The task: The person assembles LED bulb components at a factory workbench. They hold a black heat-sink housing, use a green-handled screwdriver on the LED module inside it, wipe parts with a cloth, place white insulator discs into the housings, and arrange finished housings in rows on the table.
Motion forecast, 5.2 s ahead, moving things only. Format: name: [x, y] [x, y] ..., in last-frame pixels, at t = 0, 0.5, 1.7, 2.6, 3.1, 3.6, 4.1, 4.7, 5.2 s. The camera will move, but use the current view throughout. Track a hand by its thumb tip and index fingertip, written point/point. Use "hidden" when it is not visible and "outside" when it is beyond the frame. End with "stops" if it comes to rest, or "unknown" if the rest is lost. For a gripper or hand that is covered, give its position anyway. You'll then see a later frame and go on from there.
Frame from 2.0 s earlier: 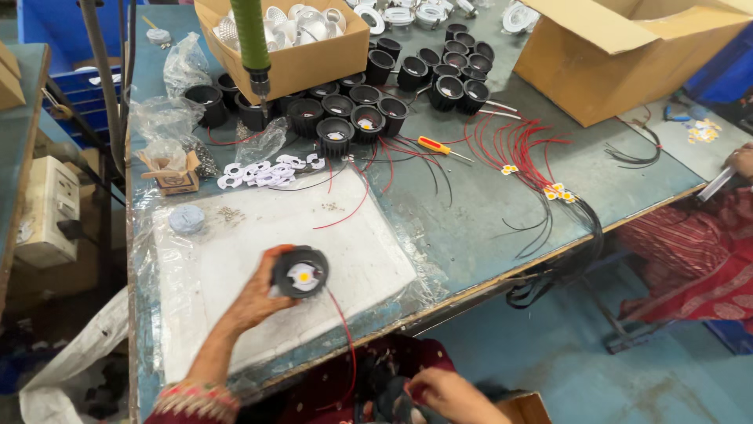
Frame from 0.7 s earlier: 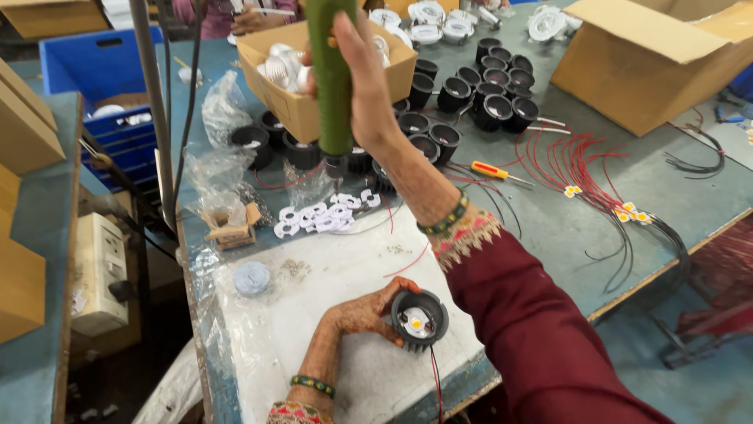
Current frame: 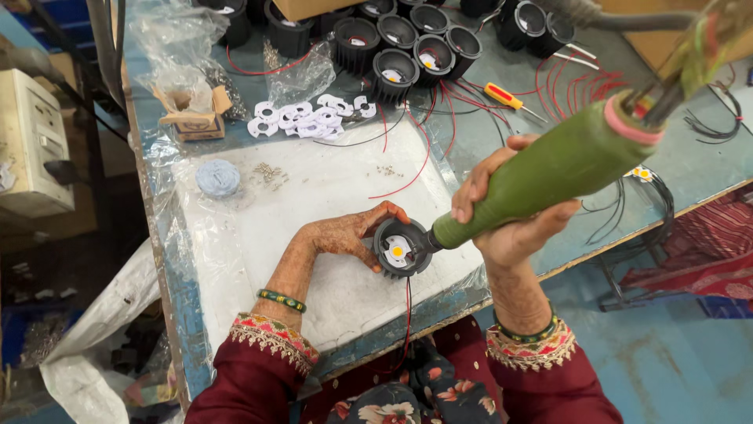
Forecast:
green electric screwdriver: [547, 172] [503, 162] [494, 158] [540, 222] [552, 240] [577, 218] [565, 106] [513, 86] [512, 166]
left hand: [373, 277]/[409, 224] [379, 282]/[413, 226] [376, 281]/[414, 226] [376, 287]/[425, 237] [373, 291]/[423, 241] [374, 288]/[422, 239] [376, 284]/[422, 231] [401, 225]/[404, 218] [380, 267]/[408, 218]
right hand: [584, 210]/[511, 146] [534, 190]/[472, 136] [521, 190]/[458, 139] [568, 261]/[500, 191] [572, 281]/[510, 199] [618, 266]/[535, 180] [619, 153]/[515, 90] [549, 118]/[471, 63] [537, 200]/[470, 145]

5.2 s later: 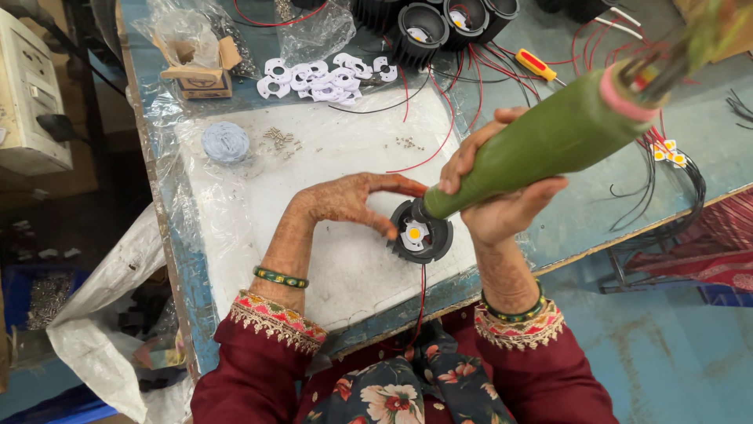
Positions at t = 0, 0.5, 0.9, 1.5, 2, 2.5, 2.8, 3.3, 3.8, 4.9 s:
black heat-sink housing with LED and wires: [420, 232] [420, 232] [420, 232] [419, 230] [418, 229] [418, 229] [418, 229] [418, 229] [402, 265] [410, 275]
green electric screwdriver: [539, 144] [543, 151] [537, 148] [541, 136] [587, 72] [503, 51] [494, 23] outside hidden hidden
white insulator disc: [414, 234] [414, 234] [414, 234] [414, 232] [413, 231] [413, 231] [413, 231] [413, 231] [397, 267] [402, 278]
left hand: [392, 244]/[422, 193] [393, 257]/[428, 202] [393, 256]/[428, 202] [391, 251]/[426, 197] [399, 219]/[416, 186] [372, 181]/[375, 159] [375, 176]/[372, 157] [360, 137]/[359, 128] [365, 255]/[362, 235] [374, 254]/[371, 252]
right hand: [574, 185]/[501, 118] [591, 194]/[491, 140] [583, 193]/[488, 140] [601, 185]/[495, 130] [661, 134]/[528, 75] [589, 50]/[499, 30] [524, 35]/outside [395, 268]/[435, 187] [380, 280]/[407, 225] [377, 288]/[402, 233]

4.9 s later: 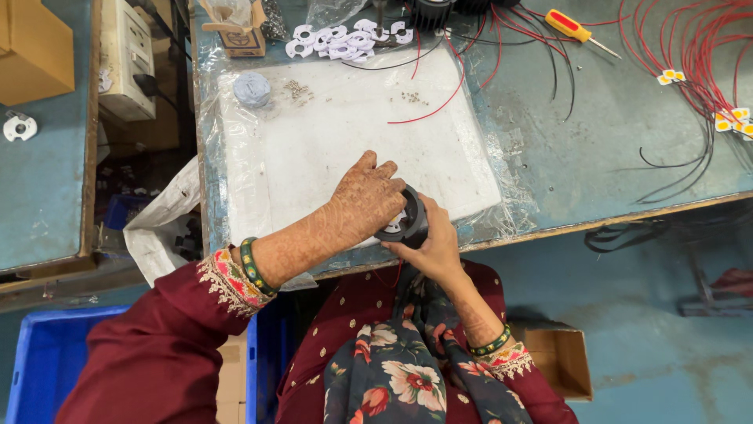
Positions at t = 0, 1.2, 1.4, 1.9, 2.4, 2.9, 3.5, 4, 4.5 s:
black heat-sink housing with LED and wires: [401, 218] [401, 217] [400, 217] [401, 216] [401, 216] [429, 194] [420, 206] [402, 218] [399, 221]
white insulator disc: [394, 221] [395, 219] [396, 221] [397, 220] [396, 219] [422, 194] [417, 205] [398, 223] [392, 223]
left hand: [385, 211]/[383, 209] [386, 215]/[385, 208] [386, 216]/[386, 210] [384, 216]/[382, 215] [397, 209]/[393, 211] [437, 179]/[430, 176] [413, 193]/[425, 191] [395, 218]/[396, 217] [395, 215]/[395, 217]
right hand: [386, 245]/[413, 193] [390, 245]/[417, 194] [390, 245]/[419, 195] [391, 245]/[419, 195] [393, 244]/[422, 193] [423, 207]/[446, 158] [418, 224]/[444, 175] [393, 246]/[422, 195] [389, 248]/[418, 197]

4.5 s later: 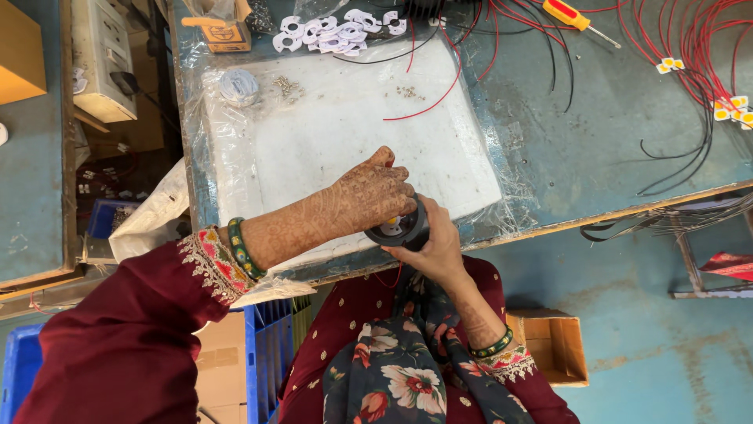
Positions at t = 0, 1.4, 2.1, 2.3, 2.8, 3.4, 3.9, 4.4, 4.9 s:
black heat-sink housing with LED and wires: [399, 221] [402, 225] [406, 217] [409, 225] [401, 224] [394, 225] [396, 216] [412, 209] [449, 182]
white insulator disc: [392, 224] [397, 234] [399, 225] [403, 224] [394, 227] [387, 227] [393, 220] [406, 211] [444, 184]
left hand: [393, 213]/[393, 215] [388, 220]/[389, 226] [394, 214]/[395, 218] [384, 252]/[395, 236] [366, 266]/[387, 237] [359, 261]/[375, 245] [369, 246]/[382, 235] [394, 244]/[403, 223] [189, 229]/[190, 222]
right hand: [387, 247]/[415, 194] [391, 253]/[414, 200] [394, 248]/[419, 193] [404, 255]/[421, 198] [397, 256]/[413, 199] [389, 259]/[404, 198] [394, 250]/[409, 191] [405, 238]/[421, 180] [444, 210]/[457, 165]

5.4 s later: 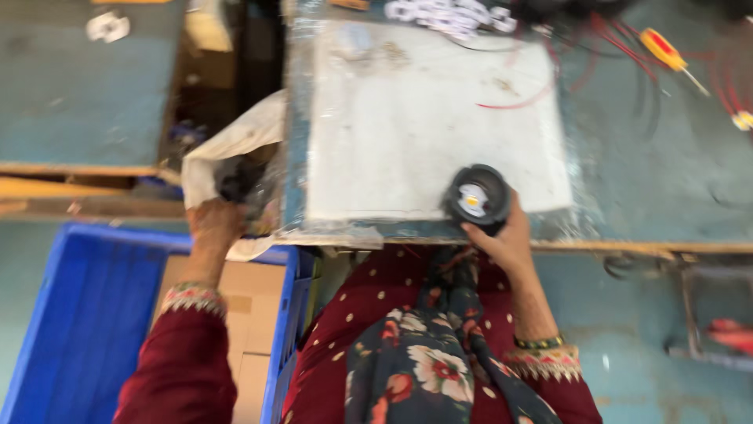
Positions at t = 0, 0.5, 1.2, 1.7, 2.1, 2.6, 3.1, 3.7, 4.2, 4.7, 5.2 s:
black heat-sink housing with LED and wires: [478, 198] [461, 199] [458, 194] [457, 197] [456, 198] [458, 201] [461, 208] [461, 215] [460, 215] [496, 185] [495, 171]
white insulator disc: [472, 199] [455, 201] [455, 198] [455, 198] [455, 199] [457, 200] [460, 212] [461, 217] [463, 215] [500, 190] hidden
pastel multicoloured cloth: hidden hidden [234, 172] [335, 167] stops
left hand: [252, 218]/[245, 201] [246, 220]/[237, 203] [180, 104]/[173, 111] [426, 171]/[419, 167] [432, 177]/[421, 170] [433, 177]/[420, 172] [446, 258]/[455, 169] [461, 247]/[455, 184] [456, 252]/[452, 187] [494, 219]/[493, 157] [496, 198]/[502, 147]
right hand: [460, 222]/[490, 178] [440, 222]/[478, 172] [476, 204]/[483, 191] [455, 212]/[463, 194] [463, 214]/[459, 187] [457, 213]/[463, 194] [475, 231]/[452, 209] [465, 232]/[454, 215] [470, 234]/[459, 218] [493, 187]/[477, 188] [473, 181]/[453, 154]

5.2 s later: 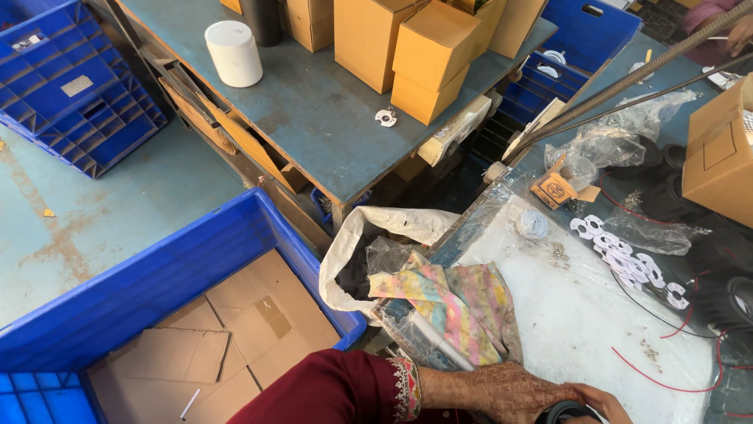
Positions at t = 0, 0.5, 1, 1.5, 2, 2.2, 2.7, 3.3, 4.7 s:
black heat-sink housing with LED and wires: [569, 417] [569, 413] [567, 414] outside [526, 418] [525, 413] [525, 416] [529, 419] [534, 416]
white insulator disc: hidden hidden hidden outside [533, 414] [530, 404] [528, 404] [545, 414] [485, 328]
pastel multicoloured cloth: [453, 306] [453, 306] [453, 306] [453, 306] [453, 306] [453, 306] [453, 306] [453, 306] [478, 345]
left hand: outside/[590, 400] outside/[588, 400] outside/[585, 402] outside/[537, 404] outside/[528, 382] outside/[527, 381] outside/[526, 381] outside/[530, 381] [450, 323]/[450, 300]
right hand: [538, 405]/[534, 362] [565, 388]/[560, 357] [575, 391]/[579, 369] outside outside [537, 410]/[546, 407] [527, 410]/[537, 408] outside [489, 338]/[490, 338]

